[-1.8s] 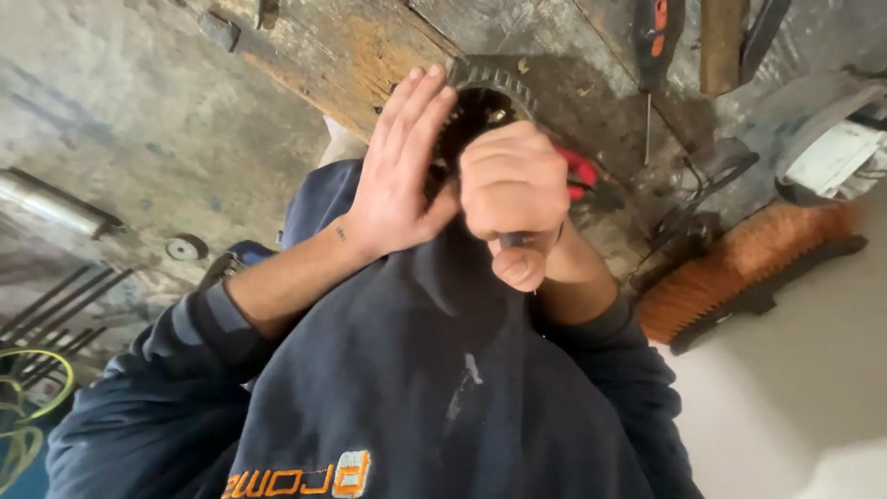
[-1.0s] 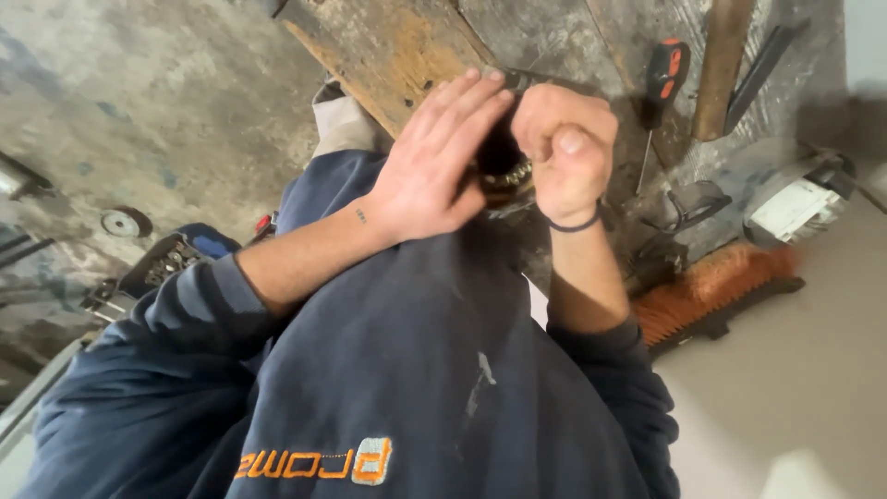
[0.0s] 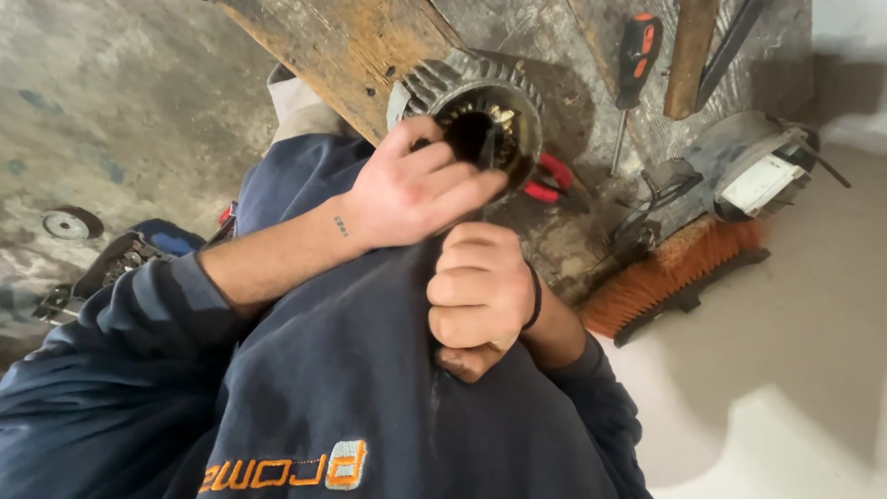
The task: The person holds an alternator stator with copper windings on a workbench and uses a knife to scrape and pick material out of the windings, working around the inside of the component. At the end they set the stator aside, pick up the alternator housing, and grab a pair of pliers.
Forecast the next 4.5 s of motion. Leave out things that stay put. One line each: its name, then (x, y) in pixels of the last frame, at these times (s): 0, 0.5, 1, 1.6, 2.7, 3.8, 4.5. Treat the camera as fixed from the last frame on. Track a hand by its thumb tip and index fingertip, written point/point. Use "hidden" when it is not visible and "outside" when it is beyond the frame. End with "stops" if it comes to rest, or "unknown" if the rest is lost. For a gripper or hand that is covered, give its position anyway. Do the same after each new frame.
left hand: (472, 188)/(495, 175) (471, 190)/(501, 171) (474, 179)/(497, 163) (469, 178)/(493, 159) (463, 177)/(482, 159) (469, 178)/(489, 160) (467, 179)/(491, 161)
right hand: (433, 352)/(443, 318) (434, 340)/(447, 312) (434, 326)/(453, 308) (430, 325)/(454, 304) (424, 321)/(454, 302) (421, 326)/(444, 299) (425, 327)/(446, 296)

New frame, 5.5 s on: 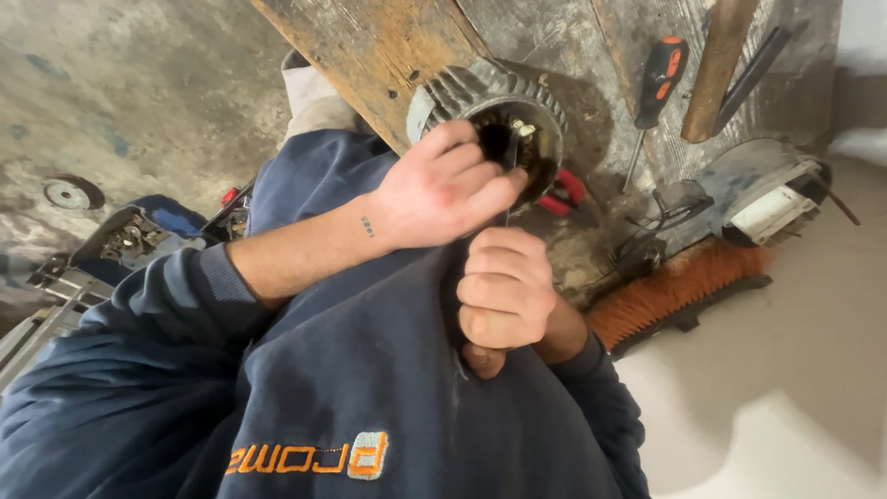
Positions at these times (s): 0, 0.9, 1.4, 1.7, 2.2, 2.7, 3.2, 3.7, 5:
grey finned stator with copper windings: (496, 137) (495, 143) (505, 144) (516, 156) (515, 152) (514, 155) (513, 155) (509, 152) (500, 152)
left hand: (496, 188)/(517, 173) (492, 192)/(506, 182) (490, 198)/(515, 174) (495, 202)/(518, 183) (500, 206)/(522, 193) (500, 207)/(520, 196) (499, 205)/(517, 196) stops
right hand: (448, 331)/(474, 305) (462, 337)/(471, 305) (444, 339)/(470, 299) (416, 341)/(447, 298) (432, 350)/(468, 314) (441, 355)/(468, 310) (443, 347)/(465, 307) (434, 347)/(461, 305) (430, 345)/(455, 300)

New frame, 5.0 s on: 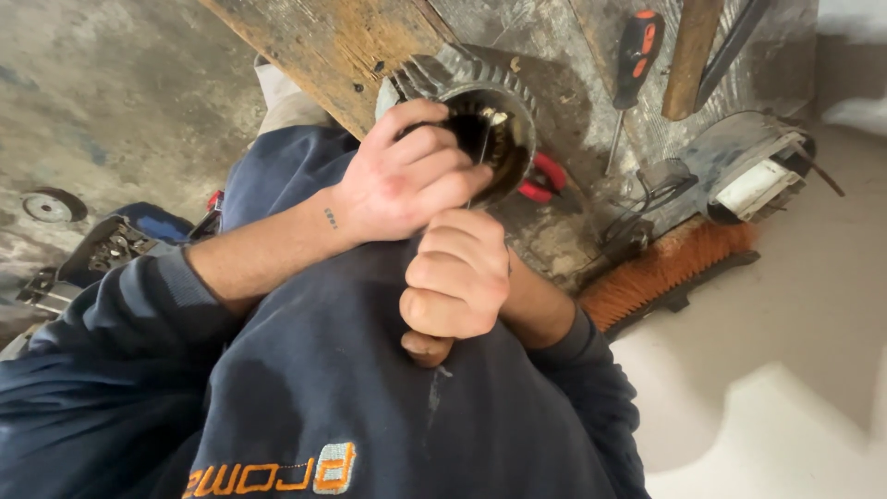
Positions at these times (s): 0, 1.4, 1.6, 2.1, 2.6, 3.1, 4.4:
left hand: (464, 184)/(483, 170) (465, 189)/(482, 178) (468, 190)/(483, 176) (468, 182)/(481, 171) (467, 179)/(482, 170) (459, 180)/(487, 168) (452, 166)/(466, 165)

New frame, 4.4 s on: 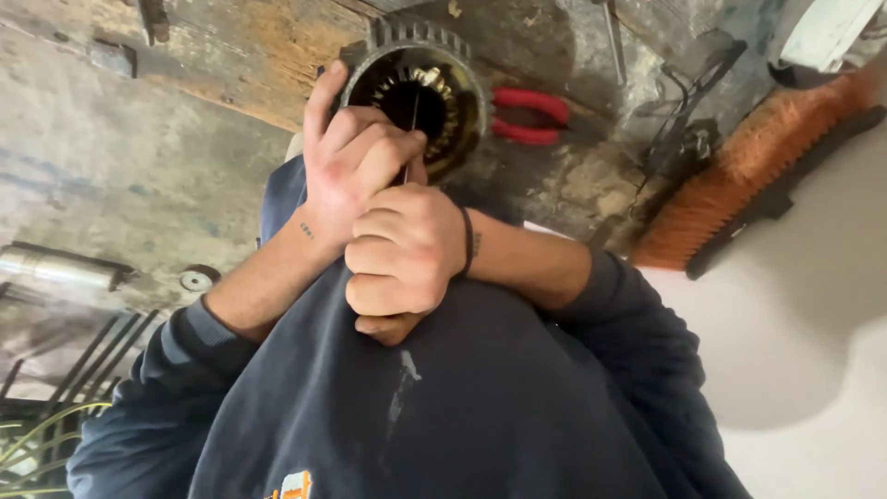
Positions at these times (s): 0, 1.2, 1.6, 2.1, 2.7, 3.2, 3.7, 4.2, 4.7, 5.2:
knife with dark handle: (406, 176) (391, 171) (389, 164) (390, 151) (417, 189) (411, 178) (403, 172) (406, 167) (369, 155) hidden
left hand: (412, 145)/(418, 138) (412, 141)/(407, 134) (401, 132)/(406, 132) (398, 143)/(408, 120) (415, 155)/(420, 130) (412, 158)/(428, 126) (406, 148)/(415, 120) (406, 150)/(415, 126) (399, 149)/(408, 132) (414, 143)/(421, 101)
right hand: (349, 320)/(389, 277) (342, 315)/(376, 271) (331, 312)/(377, 260) (349, 287)/(384, 244) (416, 332)/(429, 291) (398, 320)/(413, 278) (391, 309)/(404, 268) (394, 294)/(406, 261) (269, 297)/(303, 256) (389, 248)/(400, 216)

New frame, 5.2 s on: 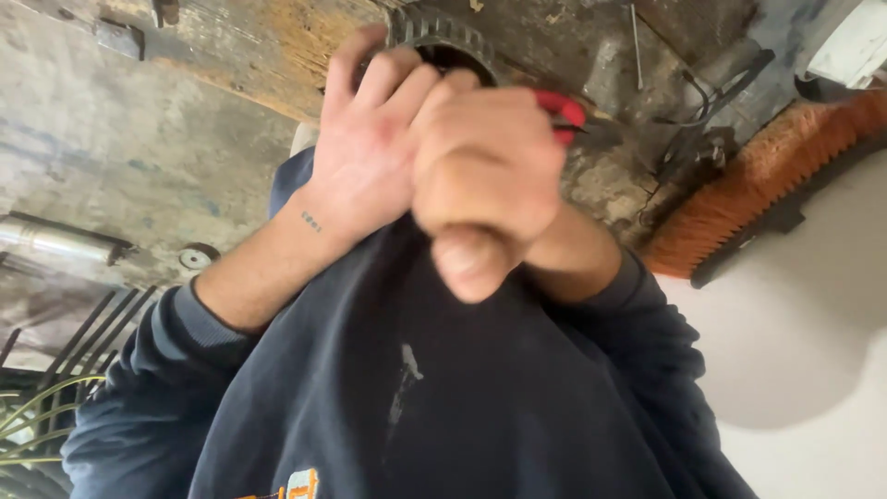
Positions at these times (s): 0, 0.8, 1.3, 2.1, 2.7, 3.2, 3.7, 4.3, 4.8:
grey finned stator with copper windings: (437, 86) (415, 121) (400, 117) (410, 108) (408, 102) (409, 110) (405, 106) (410, 105) (414, 115)
knife with dark handle: hidden hidden (439, 132) (420, 80) (375, 94) (372, 96) (392, 89) (452, 158) (496, 208)
left hand: (447, 126)/(459, 81) (381, 123)/(369, 33) (377, 125)/(391, 68) (382, 121)/(387, 82) (375, 120)/(384, 72) (388, 126)/(392, 80) (385, 126)/(391, 65) (384, 127)/(396, 54) (406, 116)/(405, 63)
right hand: (442, 246)/(444, 208) (542, 253)/(506, 215) (614, 205)/(554, 208) (609, 49)/(552, 97) (508, 146)/(472, 153) (482, 124)/(464, 161) (500, 137)/(485, 147) (396, 208)/(420, 201) (614, 390)/(569, 326)

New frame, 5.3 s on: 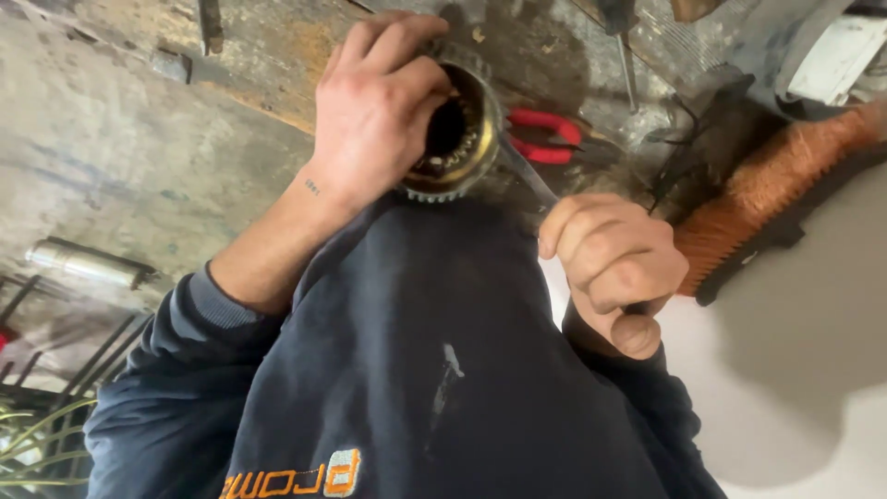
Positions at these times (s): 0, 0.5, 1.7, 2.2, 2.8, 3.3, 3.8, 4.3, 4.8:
grey finned stator with copper windings: (441, 122) (453, 122) (465, 115) (458, 119) (461, 121) (464, 122) (469, 118) (460, 122) (459, 115)
knife with dark handle: (547, 198) (496, 204) (499, 200) (498, 197) (487, 193) (489, 189) (487, 178) (517, 120) (484, 159)
left hand: (431, 102)/(432, 96) (435, 106)/(446, 95) (420, 88)/(427, 70) (432, 102)/(443, 92) (436, 103)/(450, 96) (430, 89)/(445, 90) (432, 96)/(454, 87) (431, 97)/(458, 77) (424, 94)/(454, 71)
right hand: (629, 333)/(598, 296) (489, 341)/(505, 302) (493, 323)/(508, 299) (484, 309)/(506, 291) (478, 305)/(508, 284) (469, 299)/(487, 279) (452, 288)/(477, 271) (581, 189)/(543, 202) (481, 284)/(503, 252)

